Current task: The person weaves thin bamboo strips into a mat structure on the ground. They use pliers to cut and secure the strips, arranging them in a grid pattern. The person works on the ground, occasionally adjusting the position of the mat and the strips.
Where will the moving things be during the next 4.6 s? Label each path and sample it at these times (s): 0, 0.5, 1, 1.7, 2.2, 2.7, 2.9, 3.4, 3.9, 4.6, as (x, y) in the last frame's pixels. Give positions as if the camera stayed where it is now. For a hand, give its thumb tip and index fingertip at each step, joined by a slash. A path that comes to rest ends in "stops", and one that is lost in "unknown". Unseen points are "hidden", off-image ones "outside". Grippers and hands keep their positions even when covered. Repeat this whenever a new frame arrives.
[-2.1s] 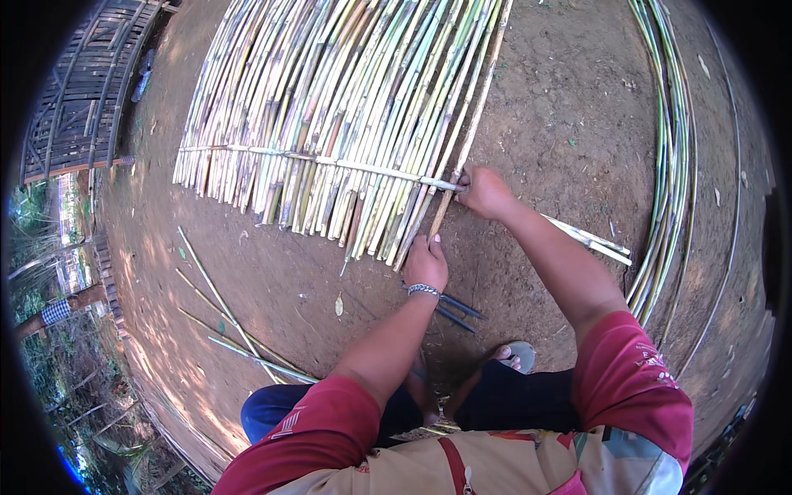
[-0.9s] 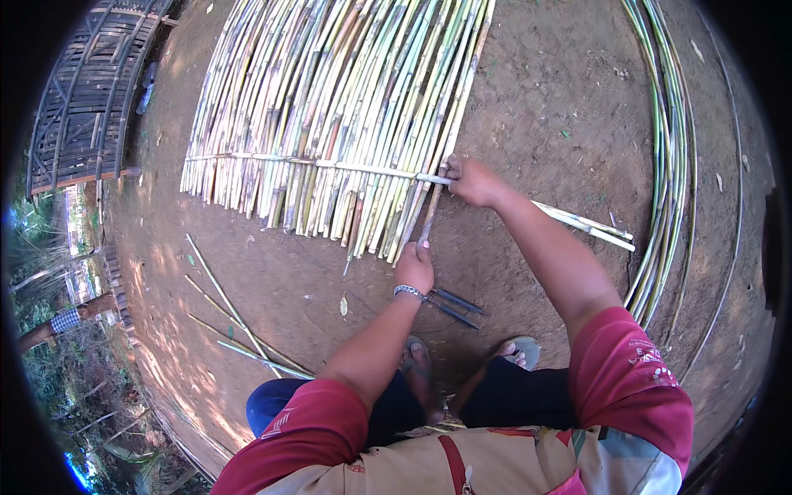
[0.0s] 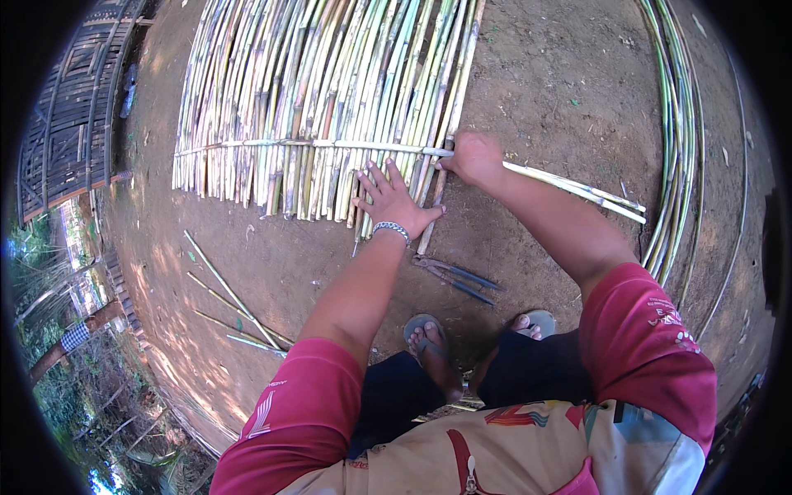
pale tan bamboo pole: (459, 99) (469, 82) stops
yellowish bamboo pole with dark nodes: hidden hidden (690, 243) (689, 125) (679, 143) (681, 156) (653, 137) (547, 94) (492, 88) (482, 92)
split bamboo cross strip: (408, 148) (408, 148) (408, 148) (408, 148) (408, 148) (408, 148) (418, 143) (425, 149) stops
right hand: (442, 167)/(464, 152) (521, 271)/(515, 240) (638, 316)/(644, 311) (603, 275)/(598, 276) (625, 262)/(616, 266) (595, 282)/(600, 278) (573, 263)/(573, 257) (530, 196)/(527, 184) (473, 131)/(477, 122) (465, 135)/(469, 108)

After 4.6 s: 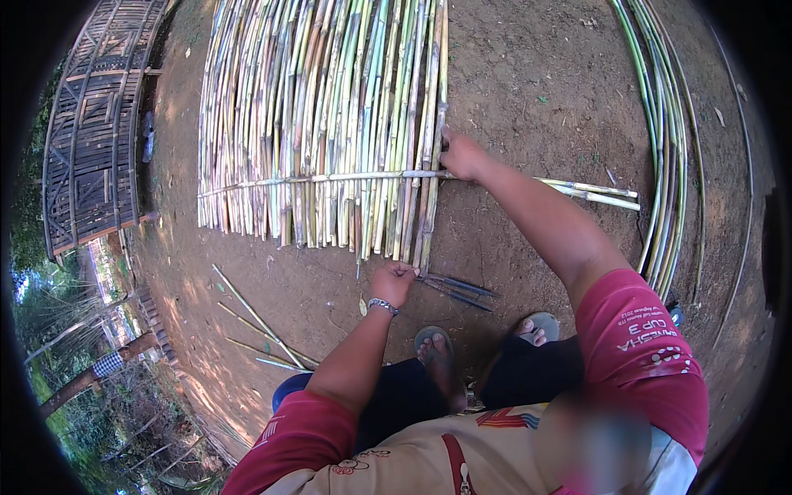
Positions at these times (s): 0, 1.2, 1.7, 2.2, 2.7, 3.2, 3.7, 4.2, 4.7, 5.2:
yellowish bamboo pole with dark nodes: (442, 111) (450, 114) (626, 48) stops
pair of pale green bamboo poles: hidden hidden hidden (687, 195) (687, 195) (687, 195) (687, 195) (688, 164) (718, 176) (677, 124)
split bamboo cross strip: (411, 174) (411, 174) (411, 174) (423, 169) (424, 171) (423, 172) (429, 173) (431, 174) (430, 175) (447, 178)
left hand: (420, 270)/(415, 270) (428, 268)/(429, 272) (442, 274)/(427, 278) (512, 191)/(516, 167) (508, 179)/(511, 173) (505, 189)/(507, 170) (506, 191)/(506, 174) (510, 198)/(507, 172) (508, 197)/(505, 171) (549, 218)/(545, 179)
right hand: (445, 153)/(448, 127) (448, 172)/(452, 138) (622, 259)/(639, 244) (639, 297)/(651, 274) (646, 282)/(658, 268) (656, 265)/(657, 254) (661, 266)/(673, 263) (664, 274)/(670, 267) (702, 273)/(705, 267) (639, 234)/(641, 235)

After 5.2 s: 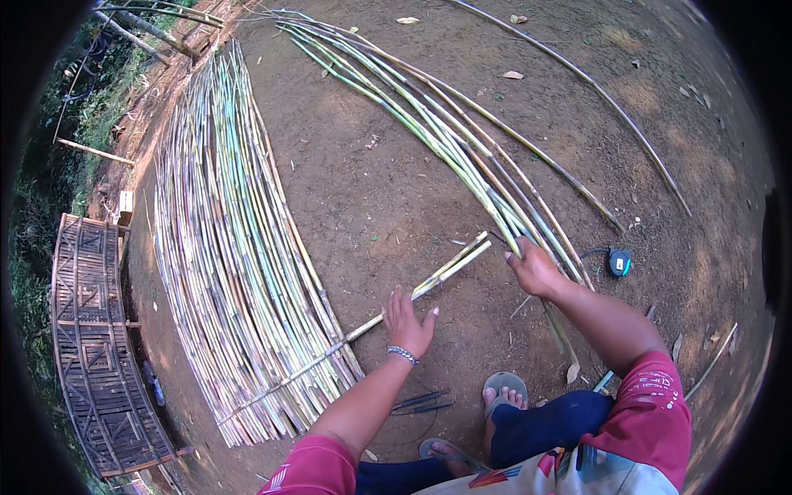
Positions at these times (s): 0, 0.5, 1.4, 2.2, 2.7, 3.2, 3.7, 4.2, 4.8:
pair of pale green bamboo poles: (452, 155) (364, 197) (363, 188) (348, 183) (352, 176) (391, 192) (441, 173) (371, 226) (308, 282)
brownish bamboo pole: (464, 155) (474, 155) (417, 173) (386, 196) (392, 182) (412, 197) (459, 177) (391, 218) (313, 279)
left hand: (435, 313)/(410, 291) (416, 316)/(422, 327) (419, 285)/(422, 293) (418, 284)/(422, 295) (409, 248)/(409, 243) (439, 248)/(437, 237) (431, 292)/(420, 277) (408, 302)/(400, 293) (375, 373)/(368, 365)
right hand: (507, 257)/(515, 252) (463, 255)/(464, 237) (487, 278)/(493, 286) (462, 308)/(471, 305) (447, 272)/(450, 276) (449, 272)/(448, 273) (504, 255)/(514, 239) (446, 328)/(450, 317) (380, 375)/(382, 373)

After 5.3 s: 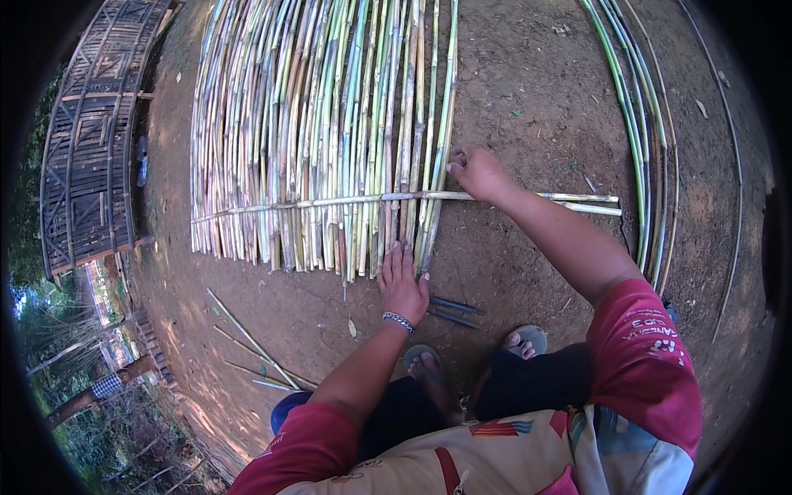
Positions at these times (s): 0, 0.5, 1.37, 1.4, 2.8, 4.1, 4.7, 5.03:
pair of pale green bamboo poles: (441, 118) (425, 105) (444, 97) stops
brownish bamboo pole: (448, 118) (431, 108) (561, 136) (561, 136) (561, 136) (561, 136) hidden hidden
bunch of three green bamboo poles: (635, 111) (635, 111) (635, 111) (635, 111) (637, 139) (619, 142) (540, 81) (536, 74)
left hand: (426, 280)/(406, 250) (453, 295)/(422, 251) (485, 282)/(486, 240) (486, 282)/(487, 240) (484, 301)/(484, 269) (484, 296)/(477, 266) (483, 262)/(484, 265) (496, 252)/(498, 263)
right hand: (451, 169)/(459, 162) (453, 146)/(447, 129) (639, 260)/(648, 253) (638, 262)/(647, 256) (640, 237)/(642, 230) (594, 259)/(593, 255) (474, 252)/(486, 268) (525, 148)/(539, 149)

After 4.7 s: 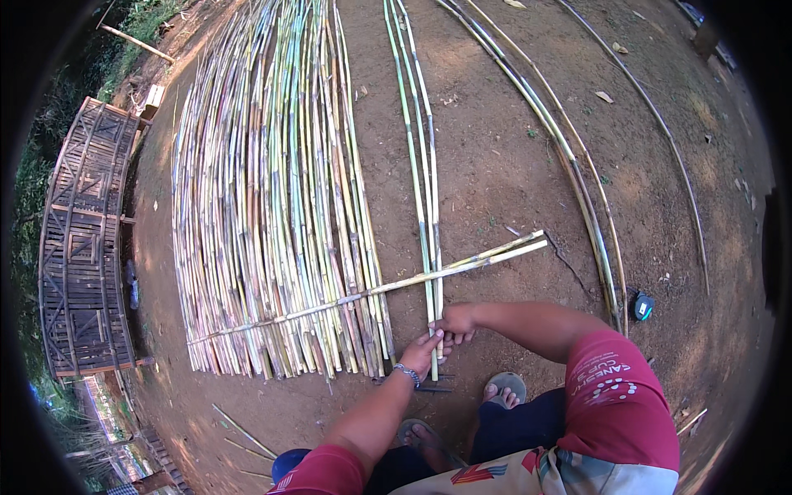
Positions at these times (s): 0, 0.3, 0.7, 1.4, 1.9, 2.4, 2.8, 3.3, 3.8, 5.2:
bunch of three green bamboo poles: (423, 167) (429, 160) (392, 182) (374, 219) (373, 216) (372, 210) stops
bunch of three tan and grey bamboo poles: (563, 142) (563, 142) (563, 142) (563, 142) (563, 142) (563, 142) (573, 180) (536, 147) (501, 158) (491, 201)
left hand: (440, 333)/(445, 336) (450, 321)/(457, 330) (419, 319)/(430, 338) (420, 380)/(410, 380) (409, 370)/(406, 371) (427, 385)/(420, 379) (459, 369)/(454, 362) (455, 285)/(450, 263) (449, 276)/(445, 262) (490, 306)/(487, 305)
right hand: (429, 328)/(446, 337) (445, 224)/(459, 219) (397, 239)/(404, 237) (380, 249)/(389, 249) (382, 261)/(395, 259) (602, 266)/(622, 255) (584, 303)/(594, 293) (560, 294)/(562, 288) (515, 278)/(517, 272) (528, 365)/(534, 361)

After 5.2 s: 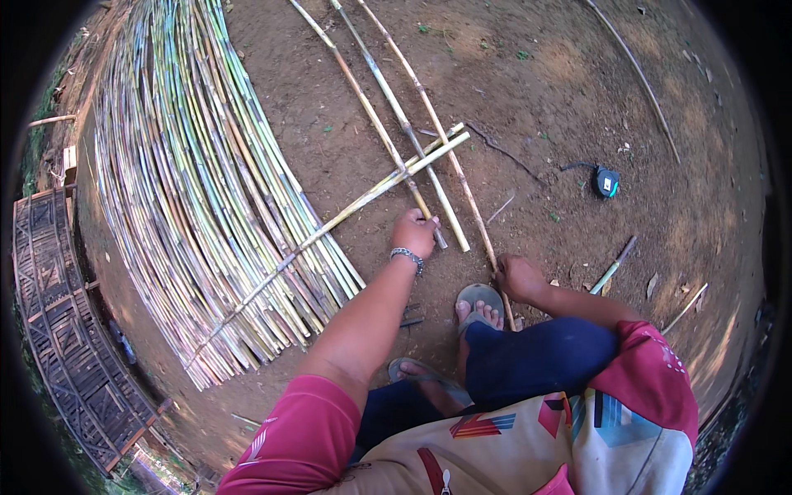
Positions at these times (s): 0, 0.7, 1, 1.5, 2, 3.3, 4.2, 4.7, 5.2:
bunch of three tan and grey bamboo poles: (396, 109) (377, 98) (346, 111) (301, 141) (291, 128) (298, 137) (296, 136) (278, 121) (252, 82)
left hand: (435, 219)/(432, 219) (442, 214)/(442, 215) (415, 220)/(417, 228) (371, 258)/(381, 267) (376, 257)/(389, 263) (414, 301)/(385, 274) (416, 306)/(385, 271) (415, 315)/(380, 276) (392, 416)/(368, 388)
right hand: (496, 271)/(502, 265) (433, 179)/(442, 176) (393, 201)/(396, 201) (356, 239)/(357, 238) (330, 189)/(347, 178) (311, 142)/(316, 130) (312, 143)/(312, 121) (329, 173)/(327, 153) (594, 345)/(602, 331)

